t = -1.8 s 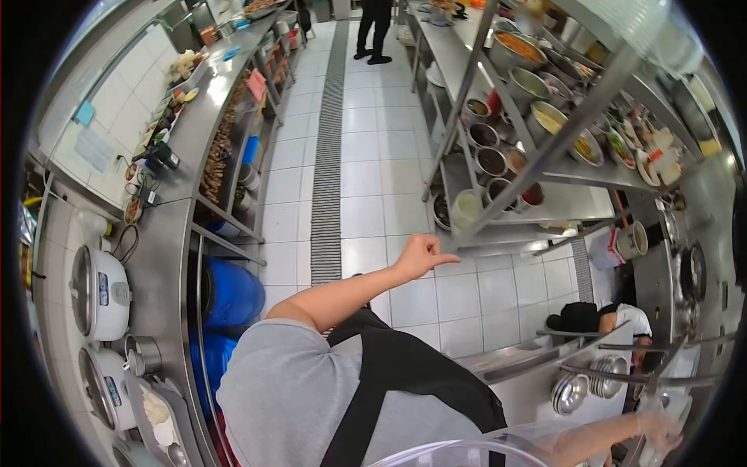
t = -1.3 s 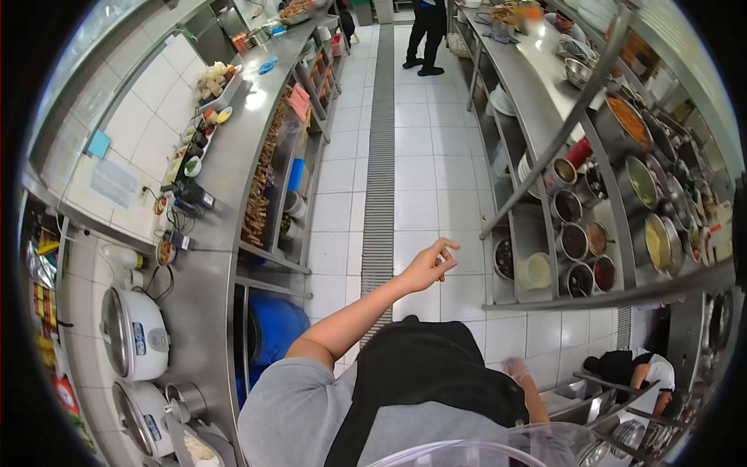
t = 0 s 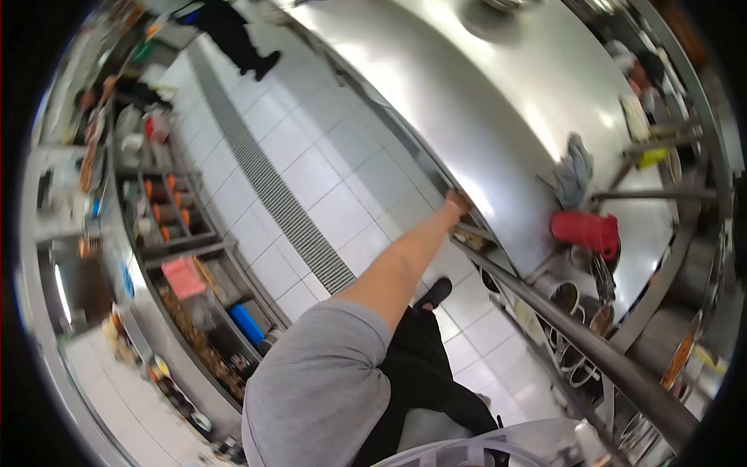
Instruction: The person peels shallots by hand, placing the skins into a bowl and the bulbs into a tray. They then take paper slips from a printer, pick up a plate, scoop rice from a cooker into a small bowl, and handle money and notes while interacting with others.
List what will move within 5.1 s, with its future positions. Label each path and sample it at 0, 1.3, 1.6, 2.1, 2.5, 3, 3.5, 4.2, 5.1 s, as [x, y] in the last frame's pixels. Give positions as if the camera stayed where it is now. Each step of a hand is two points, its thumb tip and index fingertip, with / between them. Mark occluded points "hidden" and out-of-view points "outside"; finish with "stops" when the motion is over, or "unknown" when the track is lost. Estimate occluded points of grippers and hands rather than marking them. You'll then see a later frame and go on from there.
white plate: hidden [425, 207] [321, 302] [312, 443] outside outside outside stops
left hand: [467, 207]/[473, 200] [392, 215]/[389, 218] [307, 330]/[309, 329] [334, 456]/[337, 452] outside outside outside outside outside
right hand: [465, 397]/[463, 396] [490, 358]/[486, 358] [478, 311]/[478, 310] [477, 304]/[475, 301] [407, 334]/[403, 331] [419, 397]/[420, 394] [306, 428]/[304, 418] outside outside

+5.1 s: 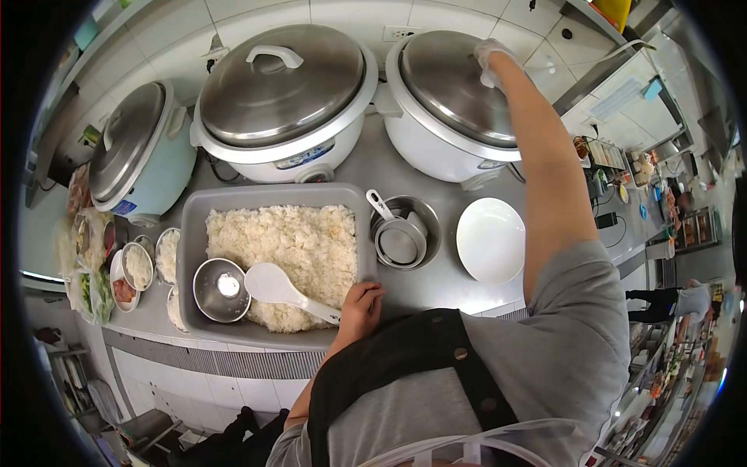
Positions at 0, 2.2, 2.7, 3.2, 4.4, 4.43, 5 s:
steel rice cooker lid with white handle: [462, 89] [292, 78] [298, 75] stops
small steel bowl: [399, 243] [405, 239] [320, 239] [330, 234] [391, 199] [401, 197] [436, 165]
white rice paddle: hidden hidden [406, 240] [428, 236] [527, 92] [527, 80] [500, 76]
left hand: [378, 295]/[382, 288] [413, 258]/[397, 212] [352, 253]/[326, 235] [359, 247]/[333, 218] [420, 220]/[372, 162] [431, 218]/[382, 158] [462, 180]/[417, 125]
right hand: [482, 57]/[479, 56] [309, 48]/[305, 45] [362, 173]/[352, 169] [405, 239]/[410, 235] [568, 102]/[563, 105] [579, 88]/[571, 95] [515, 52]/[515, 59]

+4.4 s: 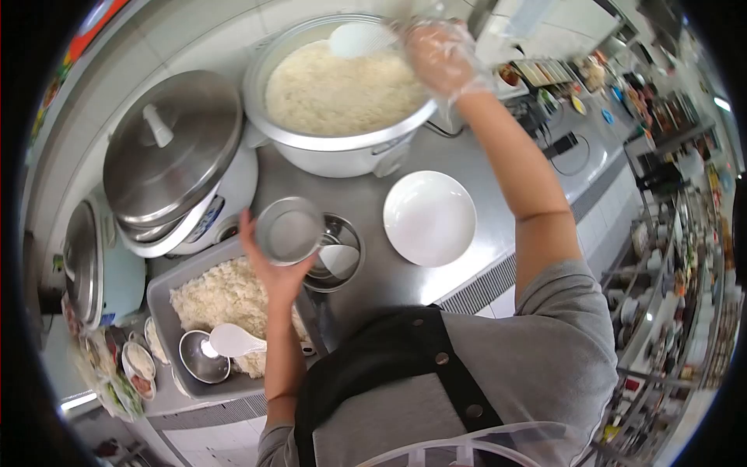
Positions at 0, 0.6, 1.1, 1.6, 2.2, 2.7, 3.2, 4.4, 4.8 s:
small steel bowl: [288, 231] [314, 176] [316, 177] [316, 177] [307, 178] [278, 180] [338, 76] [306, 95] [300, 99]
white rice paddle: [369, 39] [374, 40] [383, 46] [385, 53] [364, 76] [370, 100] hidden [336, 46] [301, 94]
left hand: [318, 244]/[244, 210] [343, 186]/[272, 153] [345, 187]/[272, 158] [346, 188]/[273, 160] [337, 191]/[259, 159] [312, 192]/[222, 163] [363, 90]/[289, 60] [329, 112]/[252, 67] [322, 122]/[252, 69]
right hand: [453, 13]/[441, 27] [385, 6]/[386, 13] [406, 11]/[392, 18] [406, 46]/[403, 40] [376, 68]/[388, 65] [383, 94]/[384, 90] [347, 23]/[352, 16] [366, 52]/[355, 49] [344, 106]/[325, 106]

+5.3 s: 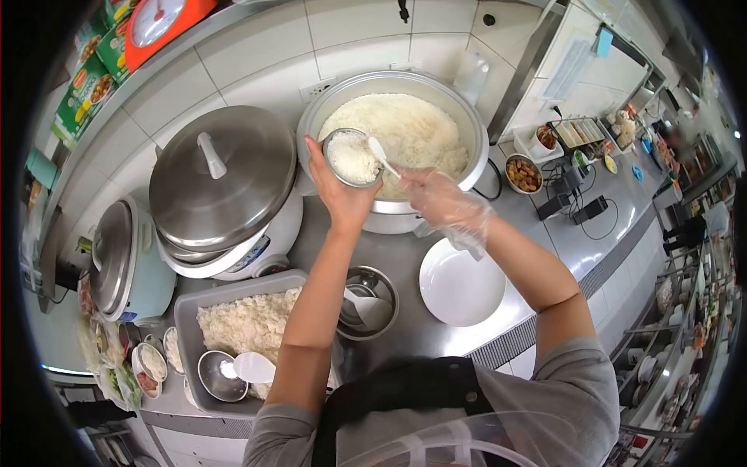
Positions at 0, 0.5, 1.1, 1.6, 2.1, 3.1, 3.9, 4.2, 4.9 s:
steel rice cooker lid with white handle: [223, 177] [223, 177] [223, 177] [223, 177] [223, 177] [223, 177] [223, 177] [223, 177] [372, 129]
small steel bowl: [353, 158] [354, 165] [311, 172] [300, 183] [344, 169] [364, 182] [274, 314] [299, 341] [289, 334]
white rice paddle: [385, 160] [409, 141] [397, 134] [385, 178] [402, 128] [364, 181] [363, 312] [361, 304] [361, 304]
left hand: [378, 171]/[308, 135] [379, 179]/[297, 145] [343, 180]/[258, 164] [330, 187]/[244, 175] [369, 181]/[291, 144] [385, 202]/[309, 154] [302, 326]/[213, 318] [325, 355]/[241, 345] [318, 344]/[235, 336]
right hand: [402, 183]/[395, 167] [420, 145]/[407, 144] [415, 145]/[401, 125] [406, 162]/[395, 153] [420, 129]/[416, 119] [390, 197]/[373, 175] [373, 297]/[374, 294] [215, 158]/[222, 140] [358, 83]/[362, 73]

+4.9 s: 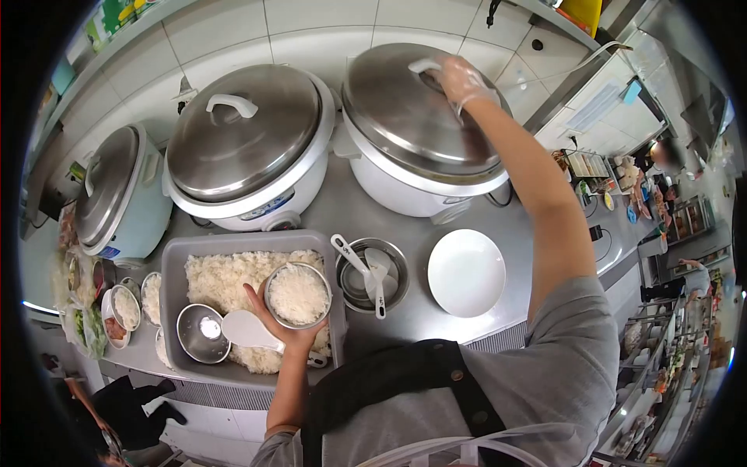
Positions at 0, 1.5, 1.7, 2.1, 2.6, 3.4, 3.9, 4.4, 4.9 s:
steel rice cooker lid with white handle: [423, 111] [443, 119] [443, 119] [443, 119] [443, 119] [443, 119] [443, 119] hidden hidden
small steel bowl: [298, 295] [468, 270] [455, 268] [477, 278] [479, 275] [479, 275] hidden hidden hidden
left hand: [335, 308]/[244, 287] [458, 297]/[454, 263] [476, 273]/[476, 250] [564, 262]/[569, 245] [606, 331]/[614, 322] [635, 279]/[632, 274] [627, 226]/[621, 217] [624, 225]/[620, 215] [629, 229]/[622, 228]
right hand: [425, 66]/[428, 58] [462, 278]/[481, 252] [458, 275]/[471, 253] [493, 314]/[500, 288] [567, 345]/[566, 343] [578, 381]/[576, 384] [624, 337]/[622, 338] [644, 237]/[643, 232] [631, 222]/[628, 214]

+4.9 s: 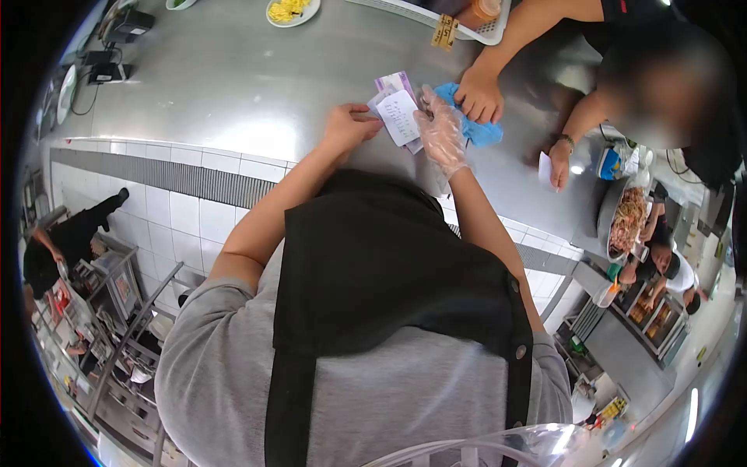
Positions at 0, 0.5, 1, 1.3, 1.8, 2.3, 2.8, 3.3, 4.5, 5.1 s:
white handwritten paper slip: [399, 118] [420, 129] [474, 130] [480, 128] [479, 117] [480, 120] [480, 121] [479, 119] stops
bunch of purple banknotes: [403, 109] [428, 123] [488, 127] [489, 128] [519, 131] [540, 187] [536, 178] [523, 175] [516, 177] [513, 187]
left hand: [381, 120]/[368, 107] [408, 109]/[399, 98] [472, 123]/[469, 113] [477, 121]/[474, 111] [476, 108]/[467, 102] [476, 107]/[467, 103] [477, 108]/[468, 104] [475, 105]/[466, 101] [470, 101]/[463, 97] [469, 103]/[462, 99]
right hand: [414, 110]/[426, 86] [429, 119]/[431, 108] [508, 134]/[500, 123] [498, 141]/[492, 131] [525, 145]/[526, 133] [536, 183]/[526, 180] [538, 176]/[518, 172] [531, 172]/[515, 170] [519, 176]/[506, 170] [515, 191]/[504, 181]

